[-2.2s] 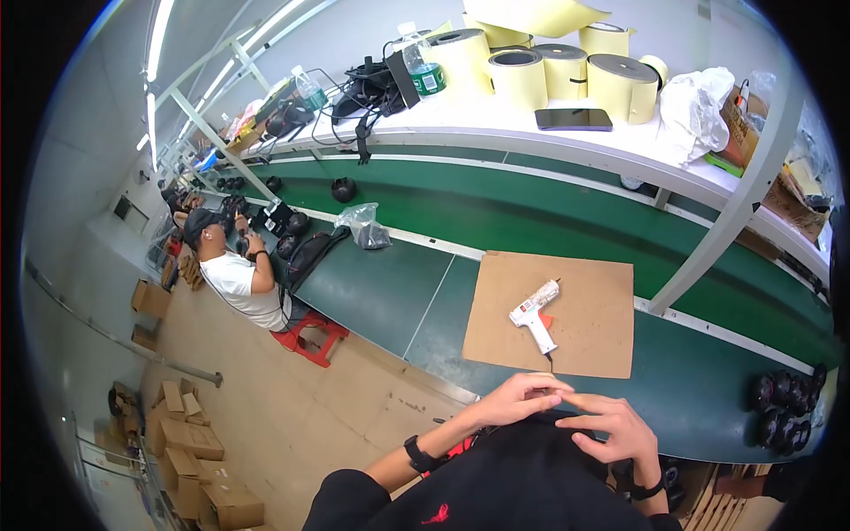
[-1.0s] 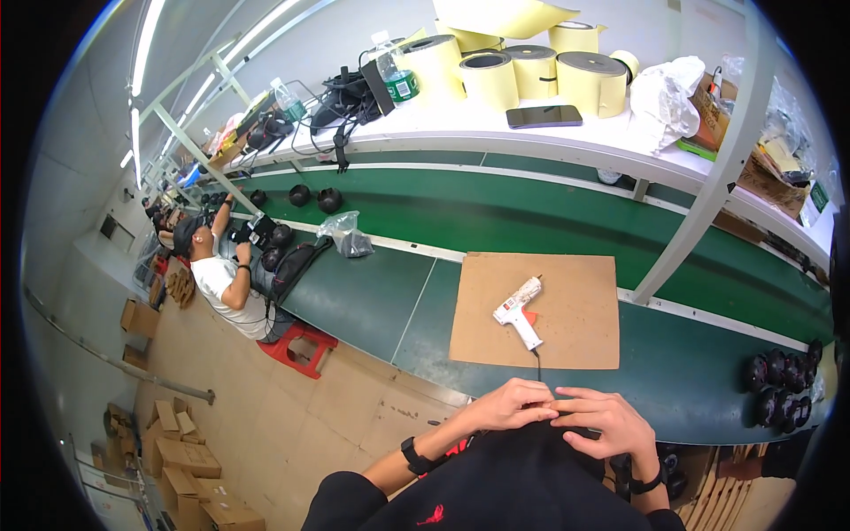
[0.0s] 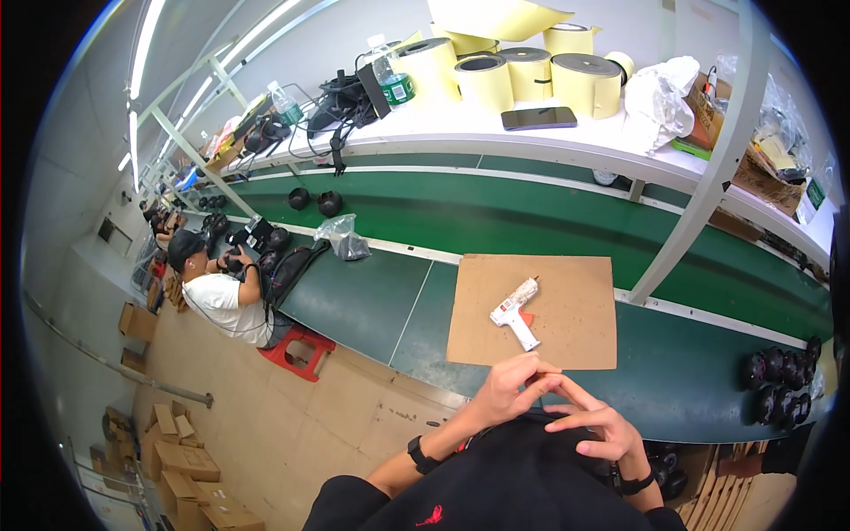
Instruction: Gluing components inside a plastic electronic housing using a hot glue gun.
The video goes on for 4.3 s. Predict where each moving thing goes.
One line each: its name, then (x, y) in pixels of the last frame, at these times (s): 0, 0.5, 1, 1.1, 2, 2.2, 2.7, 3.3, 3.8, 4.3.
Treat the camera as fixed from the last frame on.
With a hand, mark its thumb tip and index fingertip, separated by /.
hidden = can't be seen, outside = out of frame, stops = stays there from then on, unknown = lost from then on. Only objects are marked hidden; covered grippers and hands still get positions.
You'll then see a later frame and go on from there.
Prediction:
left hand: (553, 381)/(551, 374) (554, 376)/(552, 370) (554, 402)/(537, 411) (547, 412)/(543, 419) (552, 402)/(536, 405) (554, 389)/(542, 404) (551, 343)/(556, 360) (550, 345)/(554, 365) (544, 362)/(543, 381) (540, 421)/(538, 414)
right hand: (580, 449)/(553, 429) (565, 449)/(541, 429) (554, 450)/(535, 434) (557, 446)/(540, 430) (561, 447)/(546, 434) (560, 442)/(545, 429) (539, 430)/(524, 405) (539, 434)/(522, 409) (546, 443)/(528, 423) (552, 444)/(544, 430)

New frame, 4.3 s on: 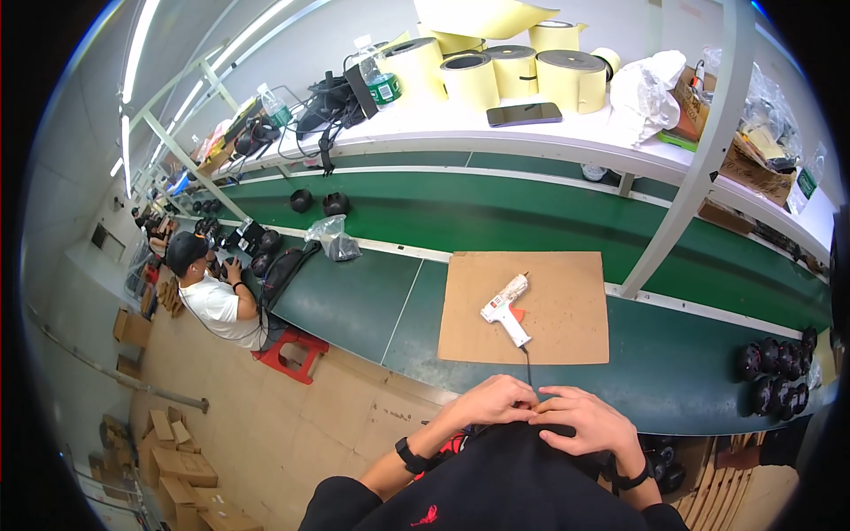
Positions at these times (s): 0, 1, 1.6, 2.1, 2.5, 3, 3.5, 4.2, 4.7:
left hand: (532, 416)/(529, 409) (530, 423)/(529, 418) (531, 419)/(530, 417) (539, 400)/(545, 398) (544, 398)/(551, 393) (542, 398)/(552, 387) (549, 393)/(553, 385) (562, 383)/(561, 381) (552, 376)/(554, 372)
right hand: (544, 438)/(535, 425) (543, 439)/(537, 431) (542, 436)/(524, 411) (534, 437)/(517, 408) (537, 441)/(520, 413) (547, 434)/(534, 396) (558, 430)/(542, 396) (576, 428)/(557, 381) (575, 429)/(557, 375)

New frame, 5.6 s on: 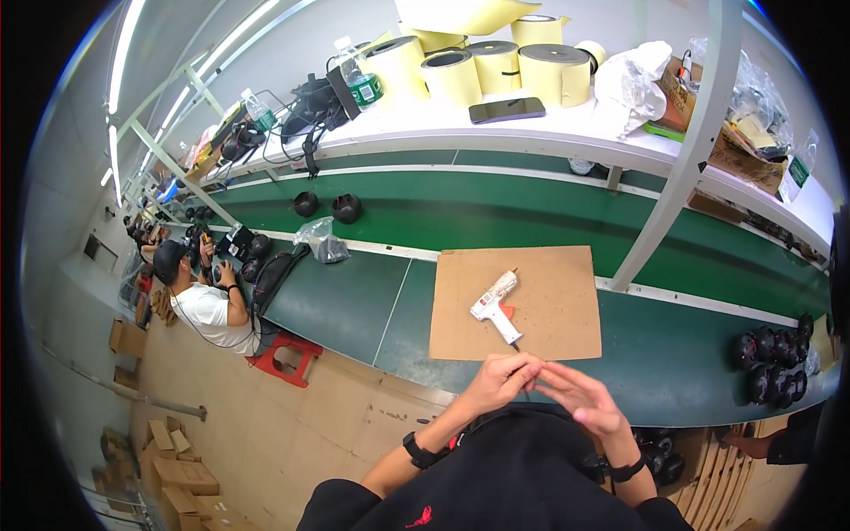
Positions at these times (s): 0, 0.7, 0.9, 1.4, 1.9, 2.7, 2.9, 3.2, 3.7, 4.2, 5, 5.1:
white hot glue gun: (494, 301) (494, 301) (494, 301) (494, 301) (494, 301) (494, 301) (494, 301) (493, 299) (489, 296) (497, 288) (462, 288) (456, 287)
round black plastic housing with red wires: (347, 208) (347, 208) (347, 208) (347, 208) (347, 208) (347, 208) (347, 208) (347, 208) (363, 209) (414, 284) (436, 290) (435, 291)
left hand: (536, 361)/(541, 370) (538, 362)/(544, 365) (539, 362)/(545, 364) (534, 360)/(541, 363) (537, 373)/(534, 365) (398, 278)/(400, 289) (360, 255)/(363, 260) (352, 231)/(349, 236) (360, 227)/(352, 227) (415, 309)/(422, 292) (444, 322)/(448, 312) (445, 326)/(448, 320)
right hand: (570, 419)/(545, 366) (584, 411)/(548, 359) (594, 405)/(554, 355) (594, 403)/(554, 353) (586, 389)/(547, 346) (503, 374)/(505, 358) (519, 360)/(531, 342) (519, 361)/(533, 344) (513, 352)/(525, 325) (509, 330)/(524, 316) (489, 349)/(492, 334) (482, 349)/(484, 333)

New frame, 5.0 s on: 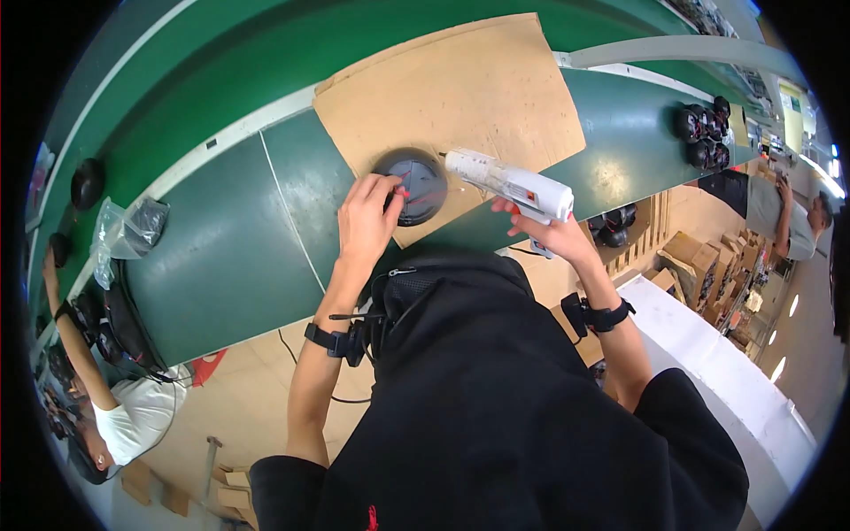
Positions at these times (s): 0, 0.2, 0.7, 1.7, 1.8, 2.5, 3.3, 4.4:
white hot glue gun: (515, 189) (495, 187) (472, 189) (460, 188) (459, 188) (456, 189) (449, 191) (447, 192)
left hand: (398, 197)/(395, 179) (408, 204)/(409, 194) (418, 216)/(420, 205) (415, 215)/(415, 205) (415, 215)/(415, 205) (392, 165)/(391, 156) (404, 145)/(402, 144) (407, 143)/(403, 142)
right hand: (516, 219)/(503, 193) (505, 221)/(489, 194) (479, 214)/(476, 197) (478, 215)/(481, 200) stops

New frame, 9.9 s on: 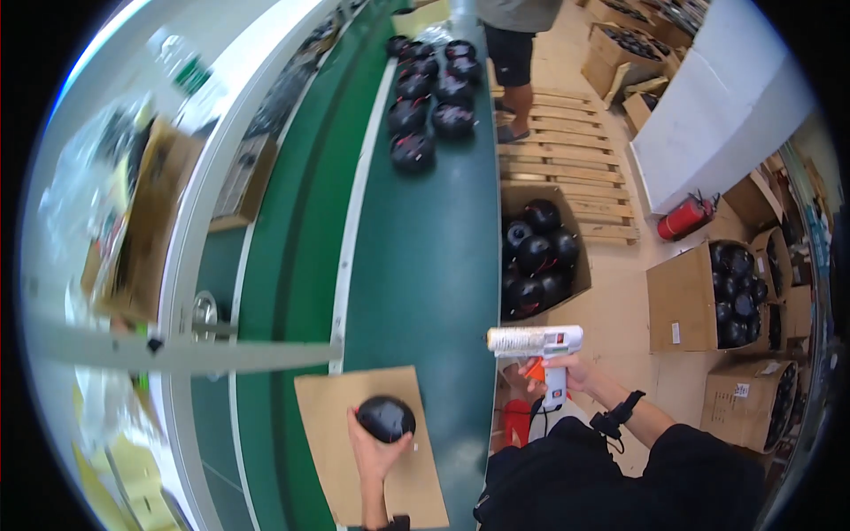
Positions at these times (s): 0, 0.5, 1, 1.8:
white hot glue gun: (538, 345) (587, 316) (522, 338) (490, 429)
round black plastic housing with red wires: (385, 419) (458, 155) (472, 174) (472, 174)
left hand: (410, 438)/(351, 409) (463, 201)/(425, 167) (351, 503)/(342, 497) outside
right hand: (545, 364)/(527, 364) (589, 335)/(574, 325) (539, 356)/(524, 348) (510, 446)/(503, 436)

